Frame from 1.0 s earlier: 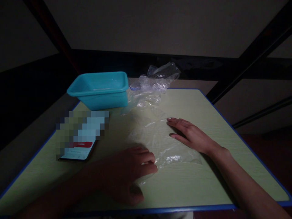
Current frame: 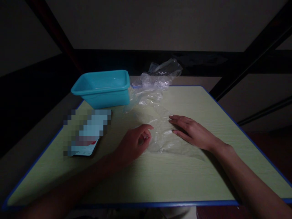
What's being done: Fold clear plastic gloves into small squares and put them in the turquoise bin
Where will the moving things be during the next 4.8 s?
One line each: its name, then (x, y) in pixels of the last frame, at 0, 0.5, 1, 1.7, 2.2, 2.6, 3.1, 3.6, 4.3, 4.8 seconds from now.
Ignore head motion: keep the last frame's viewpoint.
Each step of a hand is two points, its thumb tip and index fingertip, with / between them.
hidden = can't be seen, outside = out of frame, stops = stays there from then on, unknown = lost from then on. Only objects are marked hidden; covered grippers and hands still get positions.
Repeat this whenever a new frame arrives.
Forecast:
clear plastic glove: (165, 137) (161, 127) (170, 190) (168, 150) (161, 148) (161, 146) (161, 145) (160, 144) stops
left hand: (148, 137)/(153, 131) (141, 124)/(138, 117) (140, 149)/(145, 132) (134, 116)/(131, 110) (133, 111)/(133, 109) (135, 117)/(139, 115) (139, 126)/(144, 128) (144, 134)/(146, 138) (152, 141)/(157, 126) (155, 146)/(156, 126)
right hand: (173, 131)/(167, 122) (176, 147)/(168, 141) (202, 173)/(204, 182) (183, 130)/(183, 127) (170, 140)/(161, 131) (161, 149)/(153, 130) (162, 145)/(156, 127) (168, 141)/(162, 124) (165, 140)/(160, 122) (167, 138)/(164, 121)

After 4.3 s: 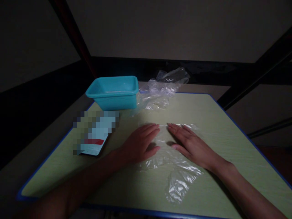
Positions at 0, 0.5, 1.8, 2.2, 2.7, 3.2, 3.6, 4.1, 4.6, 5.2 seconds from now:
clear plastic glove: (165, 150) (167, 149) (166, 147) (165, 145) (164, 145) (164, 145) (165, 146) (166, 145) stops
left hand: (157, 147)/(162, 132) (159, 151)/(161, 131) (155, 143)/(155, 122) (157, 142)/(157, 124) (161, 147)/(160, 130) (161, 147)/(159, 130) (161, 148)/(160, 130) (160, 148)/(160, 129) (152, 141)/(151, 123) (164, 194)/(159, 184)
right hand: (170, 147)/(166, 128) (172, 145)/(169, 127) (177, 143)/(175, 124) (174, 144)/(171, 125) (164, 145)/(161, 126) (163, 145)/(160, 127) (164, 144)/(161, 125) (173, 139)/(171, 121) (175, 136)/(172, 123) (178, 137)/(171, 131)

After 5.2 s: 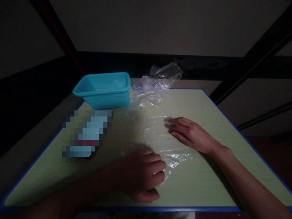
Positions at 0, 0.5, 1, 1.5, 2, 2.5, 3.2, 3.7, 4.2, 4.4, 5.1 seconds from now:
clear plastic glove: (160, 140) (161, 141) (161, 137) (162, 135) (162, 135) (162, 135) (162, 135) (168, 141) (171, 148) stops
left hand: (159, 190)/(154, 180) (157, 168)/(157, 175) (154, 146)/(154, 151) (149, 139)/(151, 130) (146, 140)/(148, 126) (158, 153)/(162, 137) (162, 160)/(159, 136) (164, 173)/(163, 142) (155, 151)/(165, 133) (151, 147)/(162, 139) (150, 146)/(157, 140)
right hand: (172, 133)/(165, 127) (173, 137)/(168, 137) (175, 161)/(169, 150) (175, 145)/(172, 145) (179, 141)/(177, 140) (166, 146)/(156, 131) (166, 162)/(159, 130) (180, 135)/(173, 116) (180, 135)/(166, 126) (179, 134)/(167, 126) (182, 136)/(169, 131)

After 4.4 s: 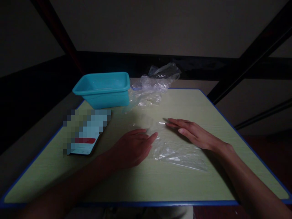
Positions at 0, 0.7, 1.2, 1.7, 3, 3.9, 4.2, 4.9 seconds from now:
clear plastic glove: (169, 145) (169, 147) (168, 148) (168, 147) (168, 147) (169, 150) (172, 157) (166, 162)
left hand: (150, 144)/(161, 136) (149, 143)/(155, 138) (148, 142)/(152, 141) (147, 141)/(151, 140) (148, 140)/(152, 138) (145, 140)/(147, 129) (147, 140)/(150, 127) (138, 126)/(141, 120)
right hand: (177, 132)/(165, 124) (179, 133)/(167, 129) (168, 144)/(157, 137) (170, 143)/(159, 136) (167, 146)/(157, 138) (203, 169)/(188, 155) (205, 193)/(187, 170) (191, 173)/(176, 154)

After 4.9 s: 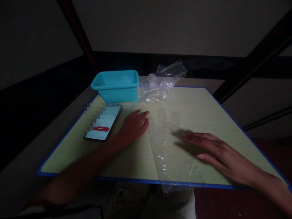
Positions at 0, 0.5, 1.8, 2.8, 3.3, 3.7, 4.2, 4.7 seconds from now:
clear plastic glove: (172, 149) (169, 140) (173, 135) stops
left hand: (147, 119)/(150, 113) (152, 123)/(155, 113) (158, 132)/(161, 130) (148, 127)/(160, 125) (150, 128)/(162, 124) (147, 131)/(159, 128) (143, 144)/(159, 140) (142, 164)/(157, 159)
right hand: (196, 157)/(182, 142) (184, 119)/(178, 115) (188, 119)/(182, 114) (171, 127)/(160, 122) stops

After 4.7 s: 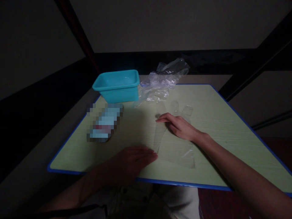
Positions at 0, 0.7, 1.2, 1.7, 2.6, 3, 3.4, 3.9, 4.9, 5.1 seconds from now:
left hand: (142, 164)/(157, 158) (150, 138)/(156, 134) (156, 129)/(158, 122) (155, 134)/(157, 128) (151, 155)/(155, 146) (148, 167)/(154, 156) (147, 168)/(152, 170) (163, 140)/(165, 124) (164, 148)/(166, 123) (162, 139)/(166, 131)
right hand: (170, 125)/(159, 121) (169, 125)/(158, 120) (170, 125)/(158, 119) (170, 126)/(157, 120) (169, 126)/(157, 120) (170, 125)/(158, 120) (170, 126)/(158, 120) (172, 122)/(161, 115) (173, 121)/(164, 117) (184, 143)/(176, 138)

